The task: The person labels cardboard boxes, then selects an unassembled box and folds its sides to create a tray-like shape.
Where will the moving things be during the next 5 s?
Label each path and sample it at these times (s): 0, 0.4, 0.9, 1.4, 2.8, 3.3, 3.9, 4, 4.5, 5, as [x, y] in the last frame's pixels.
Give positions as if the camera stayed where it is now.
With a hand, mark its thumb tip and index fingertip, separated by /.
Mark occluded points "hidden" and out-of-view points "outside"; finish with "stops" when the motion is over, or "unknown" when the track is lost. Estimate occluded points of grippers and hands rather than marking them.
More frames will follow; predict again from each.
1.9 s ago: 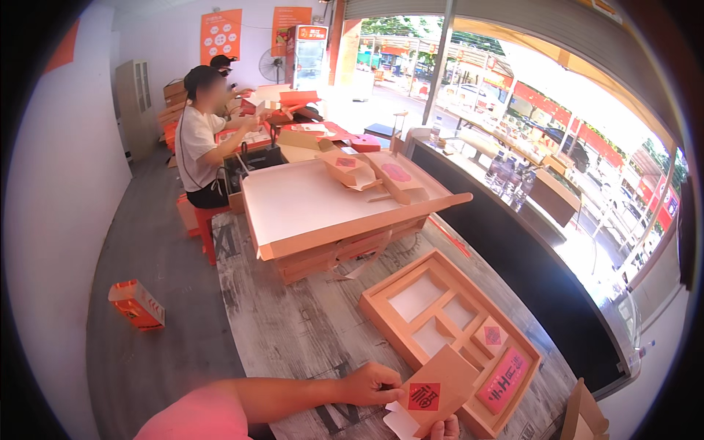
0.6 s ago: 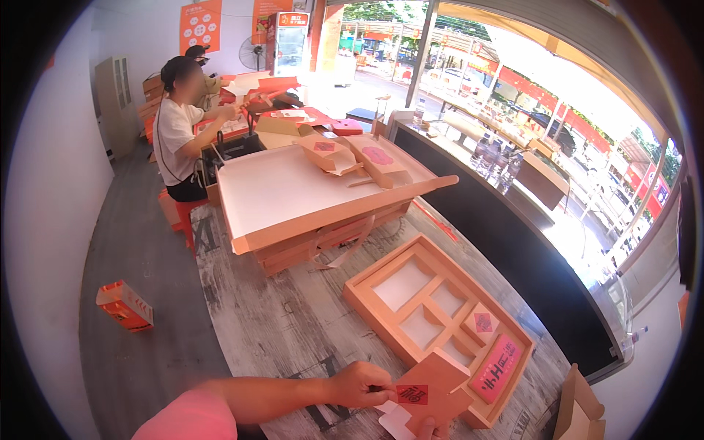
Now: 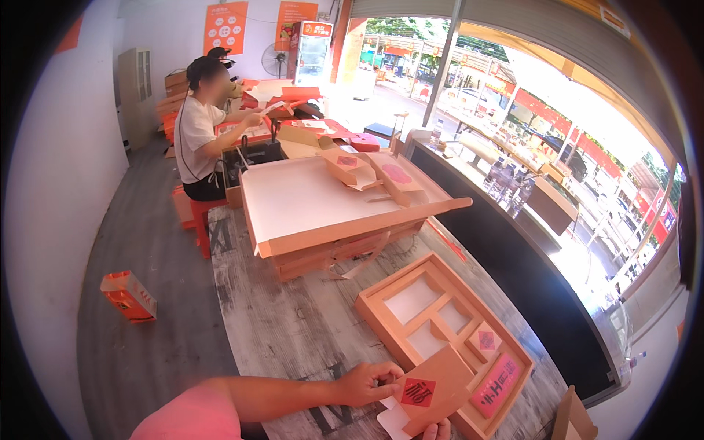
small kraft box with red diamond label: [428, 394] [431, 372] [390, 288] [321, 182] [330, 185] stops
small kraft box with red diamond label: [485, 341] [485, 341] [485, 341] [485, 341] [485, 341] [494, 343] [499, 330] [508, 323] [427, 394] [426, 405]
left hand: [399, 389]/[403, 380] [403, 371]/[409, 355] [346, 303]/[357, 289] [307, 176]/[307, 173] [471, 405]/[496, 384] [488, 376]/[505, 350] [491, 342]/[507, 310] [497, 339]/[510, 300] [413, 422]/[433, 369] [405, 400]/[411, 389]
right hand: [428, 428]/[433, 420] [436, 425]/[439, 413] [432, 419]/[428, 409] [434, 418]/[432, 406] [405, 423]/[407, 413] [407, 422]/[410, 413] [406, 424]/[410, 415] [406, 423]/[410, 414] [422, 424]/[447, 407] [427, 424]/[456, 408]

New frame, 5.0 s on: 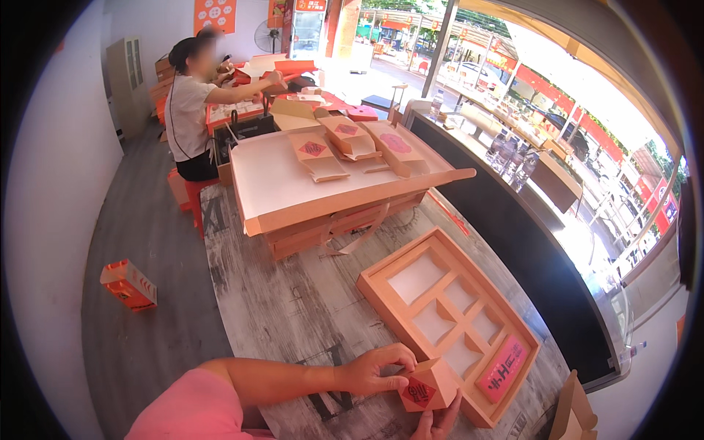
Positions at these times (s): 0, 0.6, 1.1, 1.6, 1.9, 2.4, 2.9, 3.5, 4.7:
small kraft box with red diamond label: [427, 386] [423, 386] [420, 386] [415, 388] [417, 388] [416, 388] [416, 386] [417, 391] [409, 399]
left hand: [405, 382]/[411, 370] [405, 373]/[405, 371] [400, 375]/[414, 361] [394, 376]/[421, 355] [397, 379]/[422, 357] [391, 378]/[421, 356] [391, 373]/[424, 354] [399, 366]/[419, 355] [398, 386]/[413, 368]
right hand: [429, 406]/[459, 389] [430, 406]/[455, 389] [429, 408]/[456, 387] [428, 407]/[452, 386] [429, 407]/[451, 386] [422, 408]/[448, 390] [412, 410]/[439, 393] [424, 410]/[450, 391] [402, 421]/[429, 392]

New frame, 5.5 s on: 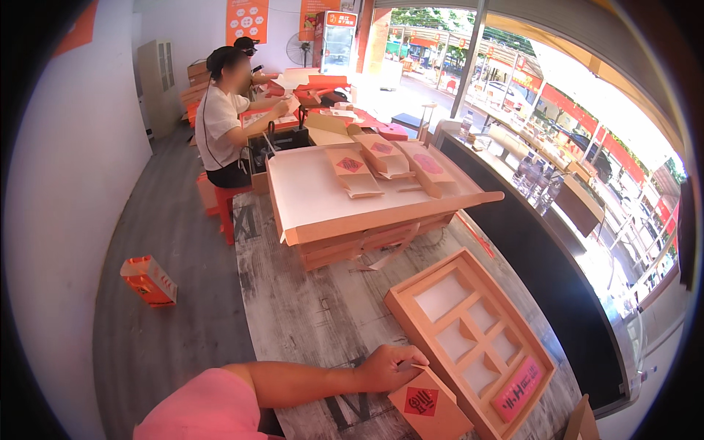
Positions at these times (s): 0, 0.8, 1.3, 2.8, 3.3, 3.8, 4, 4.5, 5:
small kraft box with red diamond label: [428, 406] [440, 406] [442, 408] [433, 409] [440, 428] [438, 417] [443, 407] [452, 395] [450, 394]
left hand: [421, 374]/[424, 364] [418, 398]/[435, 375] [403, 406]/[439, 378] [418, 395]/[416, 389] [411, 421]/[407, 415] [414, 411]/[405, 407] [422, 402]/[407, 398] [429, 387]/[426, 386] [427, 390]/[422, 388]
right hand: outside/[438, 421] [430, 433]/[448, 418] [434, 431]/[454, 417] [432, 424]/[458, 414] [437, 431]/[441, 426] [431, 429]/[435, 417] [443, 426]/[451, 413] [443, 426]/[451, 413] [446, 424]/[457, 411]

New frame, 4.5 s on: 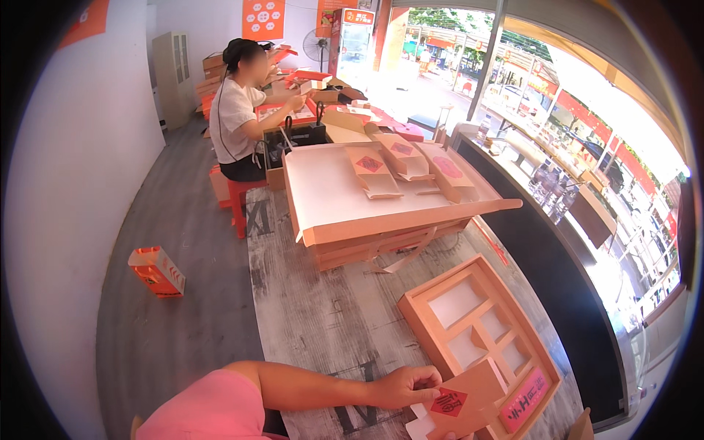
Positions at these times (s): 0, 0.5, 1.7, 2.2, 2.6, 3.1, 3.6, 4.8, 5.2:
left hand: [439, 395]/[435, 393] [436, 397]/[431, 395] [432, 410]/[428, 407] [433, 406]/[429, 403] [382, 287]/[421, 294] [435, 393]/[435, 390] [435, 396]/[430, 397] [427, 390]/[434, 384] [423, 339]/[435, 342]
right hand: [448, 433]/[457, 420] [452, 432]/[463, 419] [451, 431]/[451, 428] [450, 431]/[453, 424] [453, 429]/[459, 421] [457, 432]/[457, 427] [456, 430]/[459, 424] [457, 429]/[456, 429] [453, 431]/[448, 433]

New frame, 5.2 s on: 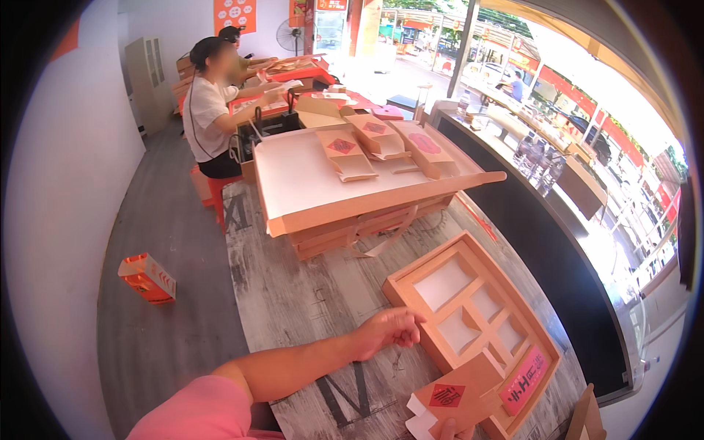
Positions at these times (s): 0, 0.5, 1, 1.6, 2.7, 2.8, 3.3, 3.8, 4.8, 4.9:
small kraft box with red diamond label: [455, 397] [456, 396] [454, 398] [453, 402] [467, 391] [466, 392] [465, 392] [462, 389] [454, 353] [432, 295]
left hand: [413, 326]/[426, 328] [424, 390]/[426, 389] [421, 375]/[429, 371] [363, 269]/[405, 279] [428, 398]/[425, 396] [427, 399]/[425, 396] [428, 394]/[426, 392] [426, 395]/[435, 388] [415, 378]/[417, 358] [396, 320]/[393, 300]
right hand: [452, 420]/[448, 422] [454, 419]/[448, 421] [454, 422]/[446, 426] [448, 424]/[449, 420] [457, 416]/[467, 407] [457, 416]/[467, 407] [456, 418]/[461, 409] [445, 425]/[456, 417] [449, 412]/[449, 399] [460, 420]/[454, 400]

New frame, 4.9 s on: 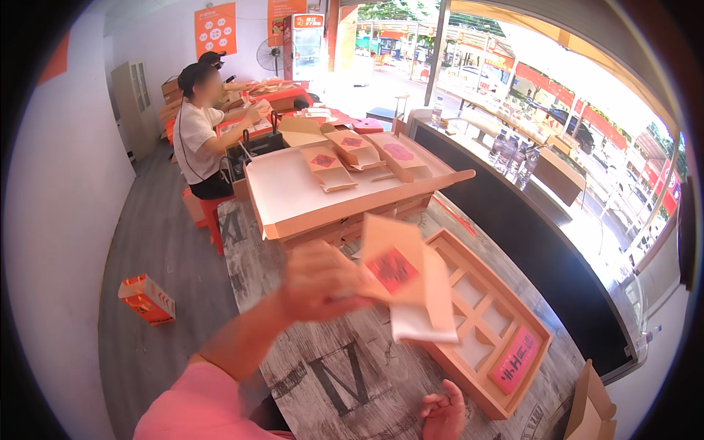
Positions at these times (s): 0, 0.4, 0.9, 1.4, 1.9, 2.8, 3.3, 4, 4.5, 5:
small kraft box with red diamond label: [404, 277] [292, 179] [298, 182] [282, 176] stops
long pink box with black characters: [515, 360] [515, 360] [515, 360] [515, 360] [515, 360] [522, 354] [523, 354] [519, 353] [517, 362] [537, 355]
cardboard tray with compartments: [468, 318] [468, 318] [468, 318] [468, 318] [468, 318] [468, 318] [468, 318] [468, 318] [474, 314] [481, 310]
left hand: [371, 298]/[366, 280] [271, 174]/[266, 167] [307, 176]/[307, 164] [485, 365]/[503, 350] [501, 391]/[519, 379] [508, 385]/[527, 367] [517, 374]/[521, 332] [509, 394]/[525, 346] [495, 392]/[518, 359] [512, 390]/[533, 353]
right hand: [454, 398]/[445, 380] [447, 402]/[437, 380] [431, 404]/[427, 384] [418, 401]/[421, 383] [417, 400]/[421, 389] [412, 399]/[414, 388] [411, 399]/[411, 389] [412, 398]/[413, 392] [407, 405]/[411, 393] [432, 400]/[455, 382]

